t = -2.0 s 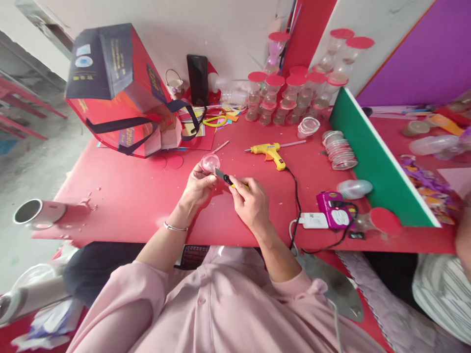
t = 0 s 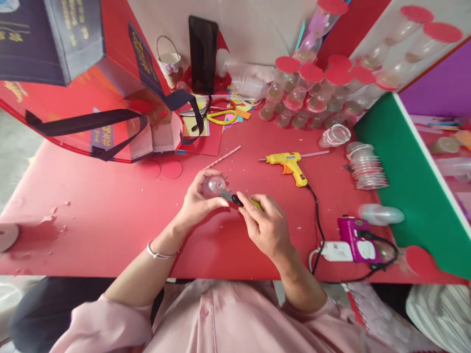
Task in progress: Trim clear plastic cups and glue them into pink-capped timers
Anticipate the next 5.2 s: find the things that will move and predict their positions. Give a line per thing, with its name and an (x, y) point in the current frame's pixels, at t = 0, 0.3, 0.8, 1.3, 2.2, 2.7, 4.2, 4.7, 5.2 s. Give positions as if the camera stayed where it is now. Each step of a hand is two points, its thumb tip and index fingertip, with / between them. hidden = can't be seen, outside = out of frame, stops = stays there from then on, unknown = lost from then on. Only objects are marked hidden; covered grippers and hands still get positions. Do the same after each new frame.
yellow and black utility knife: (247, 202) (248, 202) (247, 203) (248, 205) (249, 204) (249, 205) (249, 206) (253, 205) (259, 207)
left hand: (228, 202)/(220, 176) (230, 200)/(220, 179) (228, 200)/(220, 184) (228, 202)/(219, 182) (230, 204)/(222, 188) (229, 209)/(217, 180) (231, 206)/(221, 187) (229, 206)/(220, 178) (214, 190)/(213, 180)
right hand: (243, 210)/(237, 193) (244, 210)/(239, 194) (244, 211)/(238, 195) (245, 212)/(238, 197) (247, 211)/(240, 196) (246, 213)/(239, 198) (246, 214)/(240, 198) (249, 211)/(244, 195) (254, 209)/(241, 198)

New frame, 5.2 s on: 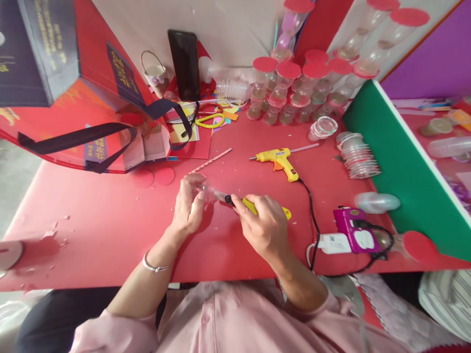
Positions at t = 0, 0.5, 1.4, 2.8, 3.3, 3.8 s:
yellow and black utility knife: (250, 205) (246, 210) (251, 206) (236, 207) stops
left hand: (204, 192)/(203, 182) (204, 191)/(205, 174) (212, 206)/(205, 183) (213, 213)/(207, 190) (212, 210)/(205, 190) (215, 205)/(208, 184)
right hand: (246, 208)/(231, 198) (245, 209)/(237, 202) (247, 206)/(241, 191) (233, 213)/(226, 198) stops

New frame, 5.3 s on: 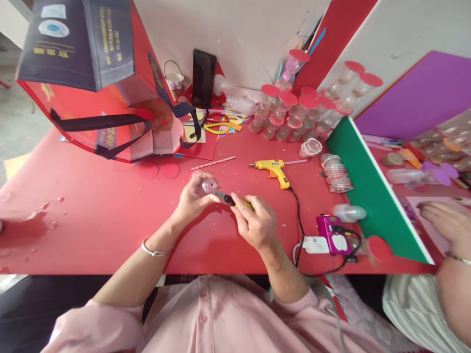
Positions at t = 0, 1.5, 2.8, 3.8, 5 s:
right hand: (235, 208)/(232, 195) (236, 211)/(221, 195) (236, 211)/(223, 196) stops

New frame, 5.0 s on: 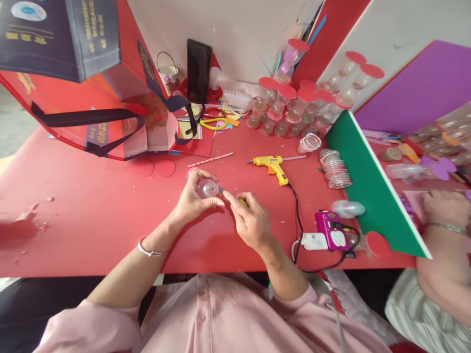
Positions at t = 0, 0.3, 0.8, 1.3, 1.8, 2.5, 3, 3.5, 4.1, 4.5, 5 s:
left hand: (223, 203)/(210, 179) (220, 194)/(215, 176) (222, 202)/(214, 184) (221, 207)/(214, 188) stops

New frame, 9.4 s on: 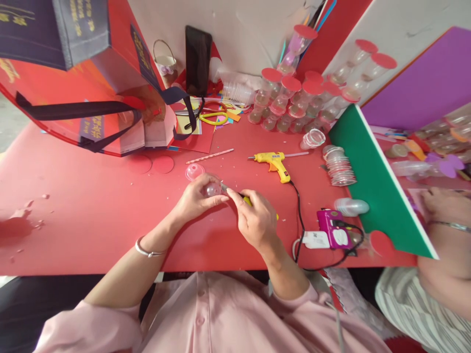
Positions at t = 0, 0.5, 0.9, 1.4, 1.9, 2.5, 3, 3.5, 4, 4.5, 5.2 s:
left hand: (228, 199)/(219, 187) (226, 207)/(229, 188) (221, 194)/(219, 177) (224, 203)/(216, 184) (223, 196)/(221, 179) (226, 203)/(219, 180) (226, 202)/(219, 183) stops

